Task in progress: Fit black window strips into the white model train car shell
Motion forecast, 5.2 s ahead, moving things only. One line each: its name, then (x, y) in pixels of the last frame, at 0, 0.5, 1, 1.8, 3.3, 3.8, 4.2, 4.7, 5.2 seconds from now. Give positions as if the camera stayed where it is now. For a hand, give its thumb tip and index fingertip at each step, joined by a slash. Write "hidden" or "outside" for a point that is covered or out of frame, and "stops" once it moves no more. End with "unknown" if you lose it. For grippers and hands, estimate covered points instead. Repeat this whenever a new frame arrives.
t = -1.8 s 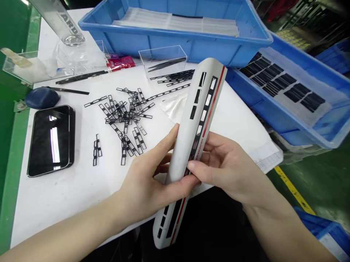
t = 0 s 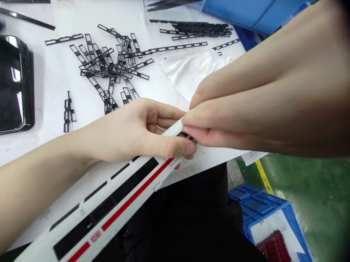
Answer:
white model train car shell: hidden (156, 161) (163, 159) (161, 155) (164, 150) (163, 150) (163, 150) (160, 151) (163, 143)

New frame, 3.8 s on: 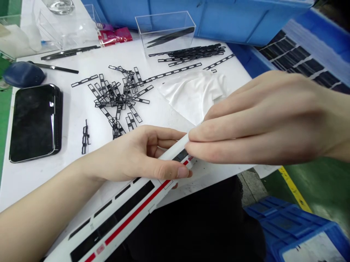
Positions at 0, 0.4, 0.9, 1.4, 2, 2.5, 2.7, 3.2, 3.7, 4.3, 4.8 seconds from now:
white model train car shell: (161, 172) (161, 173) (159, 173) (160, 167) (176, 158) (182, 158) (190, 168) (194, 183) (189, 175) (182, 164) (178, 164)
left hand: (194, 177)/(209, 158) (193, 180)/(214, 153) (191, 180)/(208, 156) (190, 145)/(206, 130) (187, 162)/(186, 113) (182, 162)/(189, 108) (182, 168)/(189, 110) (178, 173)/(184, 117) (180, 173)/(183, 120) (178, 164)/(197, 124) (182, 174)/(193, 133)

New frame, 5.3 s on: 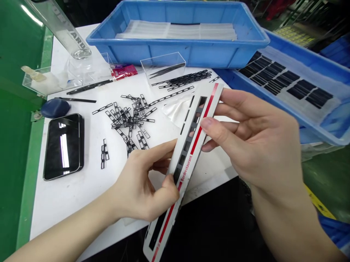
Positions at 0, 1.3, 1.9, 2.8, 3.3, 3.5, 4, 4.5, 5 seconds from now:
white model train car shell: (182, 171) (196, 151) (193, 160) (198, 173) (183, 172) (187, 173) (180, 166) (183, 158) (187, 153)
left hand: (173, 182)/(195, 142) (199, 184)/(192, 124) (201, 196)/(185, 124) (190, 188)/(185, 138) (190, 179)/(177, 122) (184, 170)/(184, 125) (179, 165)/(190, 127) (188, 163)/(193, 128) (193, 171)/(194, 128)
right hand: (202, 121)/(207, 94) (219, 134)/(223, 122) (201, 152)/(201, 148) (220, 154)/(223, 125) (249, 129)/(233, 120) (209, 152)/(203, 118) (191, 152)/(213, 97) (186, 157)/(208, 91) (185, 164)/(193, 113)

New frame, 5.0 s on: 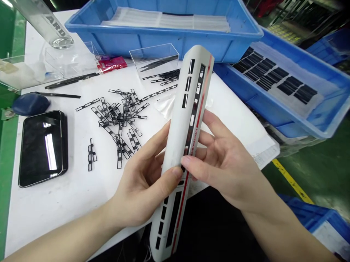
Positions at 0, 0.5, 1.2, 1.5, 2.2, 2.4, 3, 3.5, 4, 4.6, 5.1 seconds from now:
white model train car shell: (182, 151) (186, 146) (186, 143) (187, 142) (184, 150) (185, 149) (183, 143) (183, 143) (179, 146) (187, 144) (190, 147)
left hand: (188, 171)/(188, 125) (187, 165)/(189, 128) (186, 165)/(189, 129) (185, 163)/(193, 129) (187, 163)/(190, 123) (188, 163)/(190, 123) (192, 173)/(184, 123) (192, 173)/(185, 125) (195, 172)/(184, 122) (199, 186)/(183, 123) (199, 184)/(192, 130)
right hand: (180, 163)/(187, 109) (181, 162)/(184, 119) (179, 163)/(176, 121) (178, 169)/(176, 129) (181, 165)/(175, 127) (178, 171)/(175, 131) (189, 153)/(184, 124) (197, 151)/(193, 147) (193, 157)/(189, 165) (200, 166)/(203, 174) (198, 168)/(203, 173)

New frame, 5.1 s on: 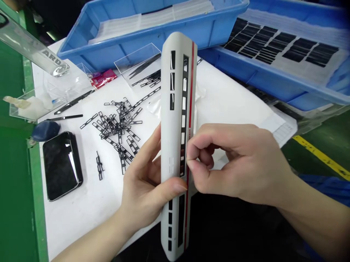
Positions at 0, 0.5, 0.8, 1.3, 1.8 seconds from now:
white model train car shell: (177, 146) (171, 141) stops
left hand: (186, 182)/(172, 128) (187, 176)/(166, 122) (186, 170)/(171, 123) (181, 164)/(174, 125) (189, 168)/(179, 125)
right hand: (192, 164)/(194, 169) (179, 159)/(187, 158) (178, 158)/(197, 152) (175, 165)/(196, 150) (176, 165)/(205, 148)

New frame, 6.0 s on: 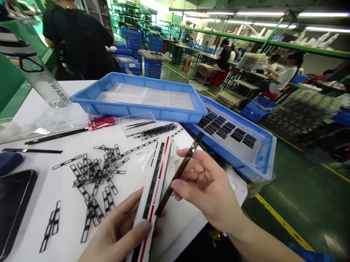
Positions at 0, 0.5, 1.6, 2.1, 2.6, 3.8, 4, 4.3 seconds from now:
white model train car shell: hidden (149, 219) (165, 230) (174, 225) (170, 227) (166, 249) (165, 250) (162, 246)
long black window strip: (180, 173) (172, 175) (174, 205) (182, 212) (176, 210) (177, 215) (178, 214) (174, 204)
right hand: (169, 193)/(178, 154) (163, 192)/(167, 179) (178, 165)/(187, 139) (190, 168)/(184, 145) (185, 172)/(182, 149) (175, 213)/(183, 156) (175, 212)/(180, 160) (175, 207)/(190, 152)

